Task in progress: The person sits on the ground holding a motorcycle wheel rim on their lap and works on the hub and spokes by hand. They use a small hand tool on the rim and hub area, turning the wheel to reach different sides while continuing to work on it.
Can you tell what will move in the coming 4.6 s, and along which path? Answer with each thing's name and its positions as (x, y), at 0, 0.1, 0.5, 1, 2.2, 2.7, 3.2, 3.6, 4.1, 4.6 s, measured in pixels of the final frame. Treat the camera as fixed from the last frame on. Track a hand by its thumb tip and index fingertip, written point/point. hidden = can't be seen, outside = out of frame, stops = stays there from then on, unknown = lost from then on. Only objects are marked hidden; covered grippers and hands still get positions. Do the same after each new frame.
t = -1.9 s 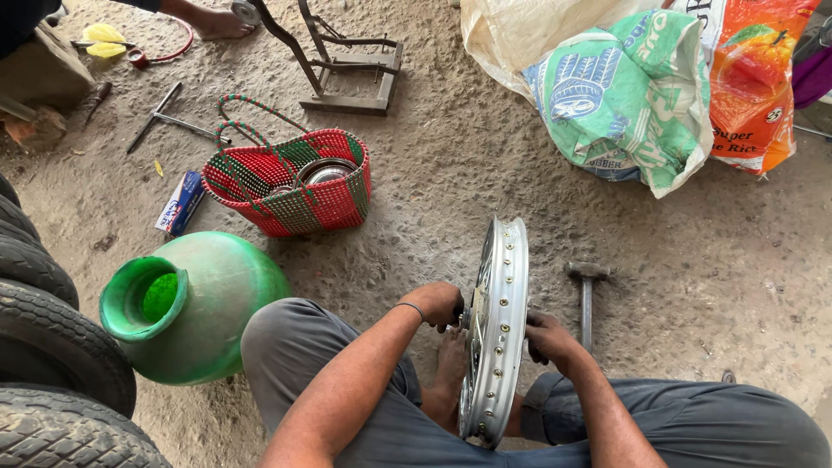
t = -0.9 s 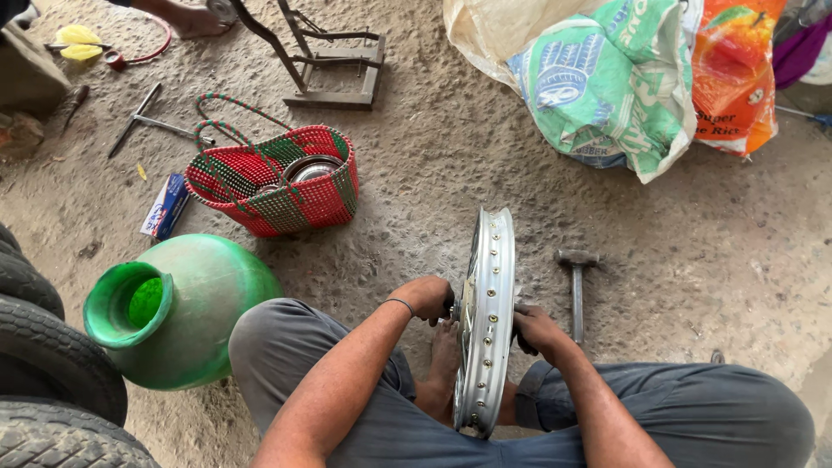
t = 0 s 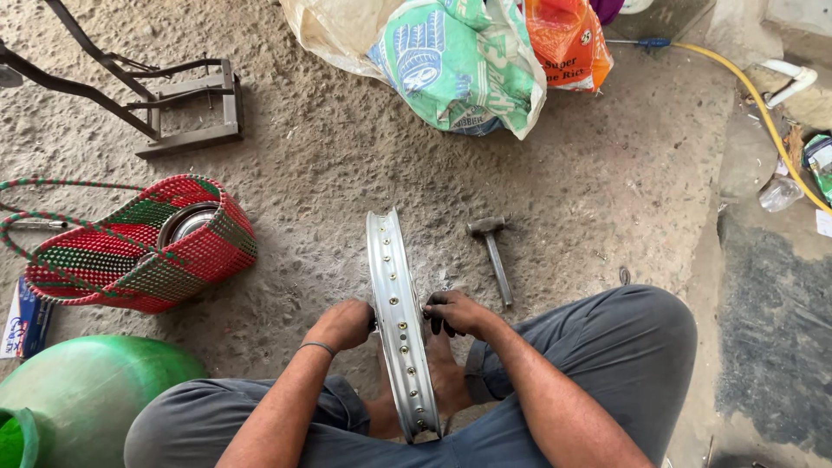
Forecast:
silver spoked motorcycle wheel: (402, 325) (401, 326) (398, 327) (398, 325) (402, 323) (402, 320) (399, 320) (400, 317) (405, 306) (399, 320)
left hand: (368, 322)/(368, 325) (367, 319)/(367, 323) (364, 325)/(366, 328) (364, 319)/(368, 317) (371, 320)/(375, 319) (382, 316)/(375, 315) (375, 321)/(377, 312) (365, 312)/(371, 300) (361, 314)/(364, 303) (390, 315)/(392, 287)
right hand: (425, 307)/(426, 317) (426, 306)/(427, 319) (424, 306)/(425, 319) (423, 302)/(423, 318) (422, 304)/(424, 316) (421, 301)/(427, 312) (422, 292)/(429, 313) (422, 288)/(428, 313) (427, 288)/(435, 304) (412, 293)/(413, 279)

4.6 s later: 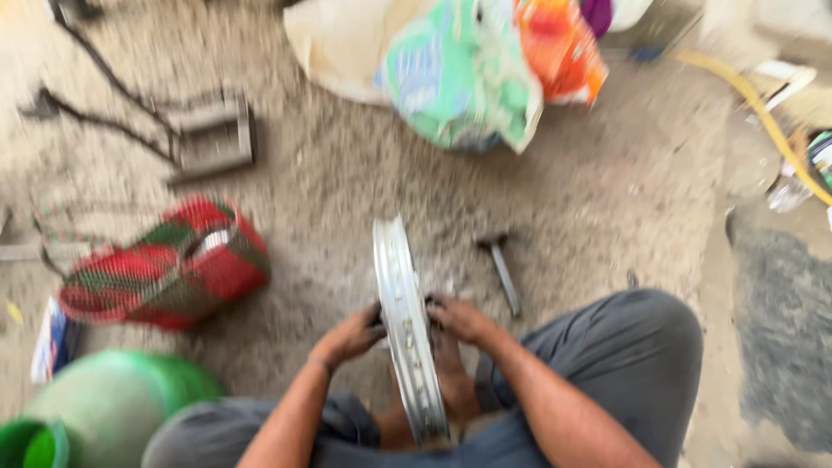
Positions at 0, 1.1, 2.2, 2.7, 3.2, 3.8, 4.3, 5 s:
silver spoked motorcycle wheel: (408, 330) (420, 295) (423, 316) (417, 313) (408, 294) (408, 280) (348, 290) (344, 292)
left hand: (399, 324)/(401, 298) (388, 264)/(399, 285) (388, 272)/(395, 292) (396, 275)/(401, 298) (354, 259)/(362, 260) (394, 280)/(390, 271) (261, 291)/(278, 289) (260, 285)/(288, 287)
right hand: (420, 303)/(421, 290) (432, 271)/(425, 246) (441, 273)/(438, 276) (433, 273)/(432, 281) (442, 262)/(449, 265) (456, 284)/(469, 284) (463, 306)/(468, 298) (472, 308)/(473, 309)

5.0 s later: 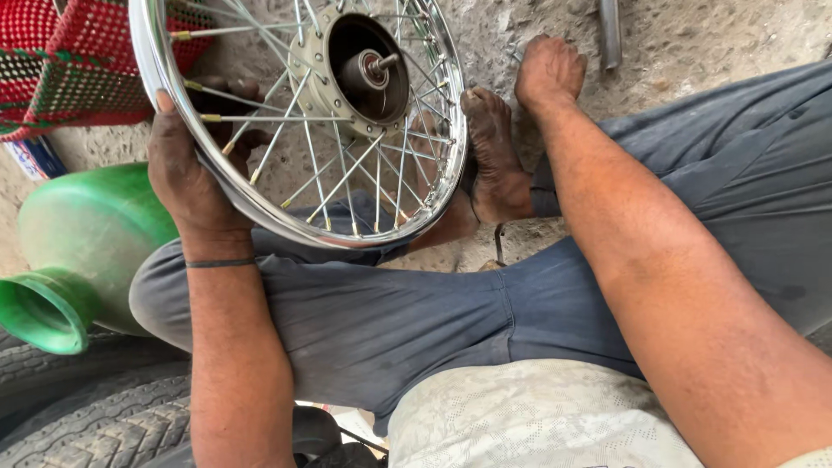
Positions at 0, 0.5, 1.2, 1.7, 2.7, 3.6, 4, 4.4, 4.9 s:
silver spoked motorcycle wheel: (312, 78) (342, 96) (431, 50) (418, 116) (402, 129) (460, 134) (459, 137) stops
small steel spanner: (516, 53) (543, 39) outside (629, 22) (484, 119) hidden hidden hidden hidden
left hand: (154, 97)/(213, 84) (240, 69)/(272, 77) (448, 164)/(459, 149) (401, 96)/(386, 56) (367, 144)/(376, 167) (466, 116)/(456, 119) (465, 112)/(460, 118) (469, 111)/(470, 108) (464, 116)/(463, 116)
right hand: (534, 51)/(535, 51) (525, 49)/(542, 31) (648, 9)/(643, 5) (631, 23)/(628, 29) (520, 100)/(502, 91) (547, 71)/(527, 64) (537, 77)/(520, 75) (528, 37)/(516, 11) (522, 29)/(516, 25)

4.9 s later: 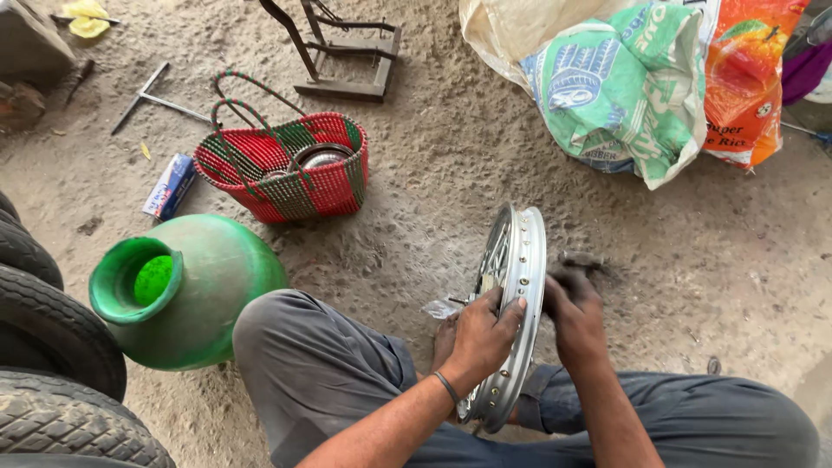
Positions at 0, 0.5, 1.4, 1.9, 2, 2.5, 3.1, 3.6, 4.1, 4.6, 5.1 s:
silver spoked motorcycle wheel: (507, 316) (507, 317) (503, 319) (502, 319) (501, 317) (505, 315) (509, 311) (512, 313) (524, 286) (521, 283) (519, 293)
small steel spanner: hidden hidden (539, 337) (534, 342) (532, 336) (543, 313) (550, 316) (556, 318) (577, 313) (580, 307) (581, 320)
left hand: (522, 301)/(512, 307) (525, 298)/(512, 306) (514, 323)/(502, 311) (511, 320)/(511, 314) (511, 319)/(512, 315) (517, 317)/(518, 312) (522, 306)/(524, 307) (527, 304)/(528, 307) (548, 279)/(542, 288) (547, 265)/(541, 268) (542, 294)/(524, 280)
right hand: (551, 284)/(546, 283) (546, 296)/(545, 296) (547, 349)/(545, 356) (547, 345)/(547, 346) (546, 337)/(546, 339) (563, 296)/(552, 305) (544, 352)/(534, 361) (568, 309)/(570, 328) (574, 239)/(564, 243) (583, 277)/(571, 270) (596, 307)/(587, 301)

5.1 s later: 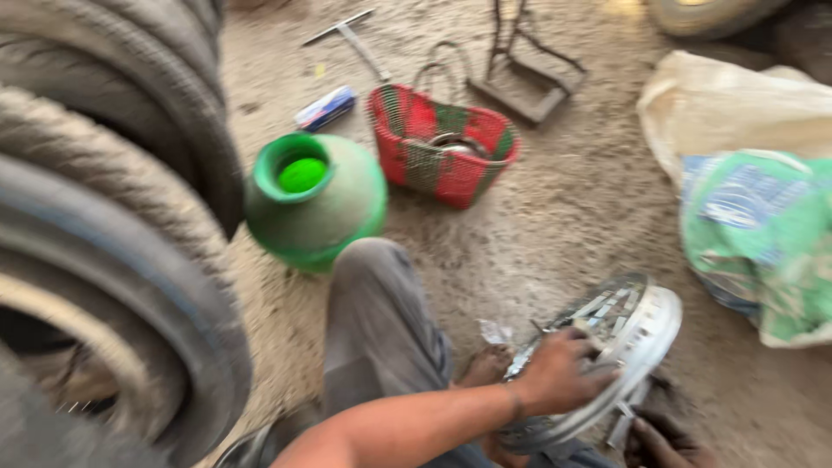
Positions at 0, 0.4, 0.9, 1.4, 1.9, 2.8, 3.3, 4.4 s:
small steel spanner: (621, 426) (636, 406) (627, 401) hidden hidden hidden hidden (605, 404)
left hand: (618, 379)/(602, 356) (601, 379)/(591, 360) (599, 387)/(591, 368) (601, 380)/(592, 364) (607, 370)/(595, 359) (604, 380)/(599, 362) (603, 373)/(595, 354) (590, 387)/(588, 378)
right hand: (646, 423)/(638, 412) (620, 396)/(620, 386) (638, 402)/(629, 390) (612, 397)/(607, 395) (595, 398)/(579, 418) (629, 393)/(627, 377) (611, 398)/(605, 387) (604, 411)/(608, 399)

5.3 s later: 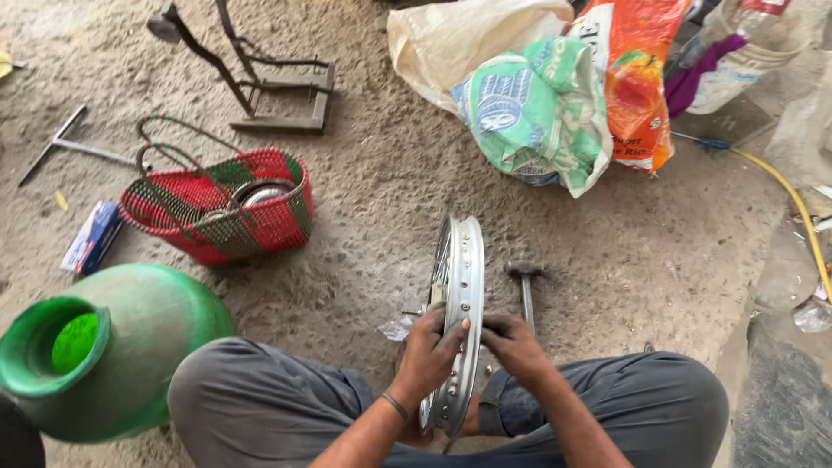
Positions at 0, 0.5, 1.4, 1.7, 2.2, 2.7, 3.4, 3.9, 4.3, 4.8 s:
silver spoked motorcycle wheel: (455, 325) (453, 325) (454, 326) (456, 322) (456, 323) (461, 326) (461, 314) (458, 317) (460, 304) (465, 312)
left hand: (467, 322)/(462, 326) (464, 325)/(456, 326) (463, 324)/(456, 325) (468, 319)/(459, 327) (464, 328)/(449, 317) (474, 335)/(475, 322) (475, 313)/(470, 307) (477, 315)/(476, 309) (474, 286)/(468, 282) (479, 325)/(462, 316)
right hand: (473, 331)/(467, 332) (473, 322)/(470, 325) (476, 297)/(469, 291) (488, 361)/(483, 361) (505, 344)/(500, 348) (494, 288)/(485, 298) (510, 362)/(504, 379) (497, 283)/(490, 282) (492, 336)/(513, 339) (501, 343)/(492, 341)

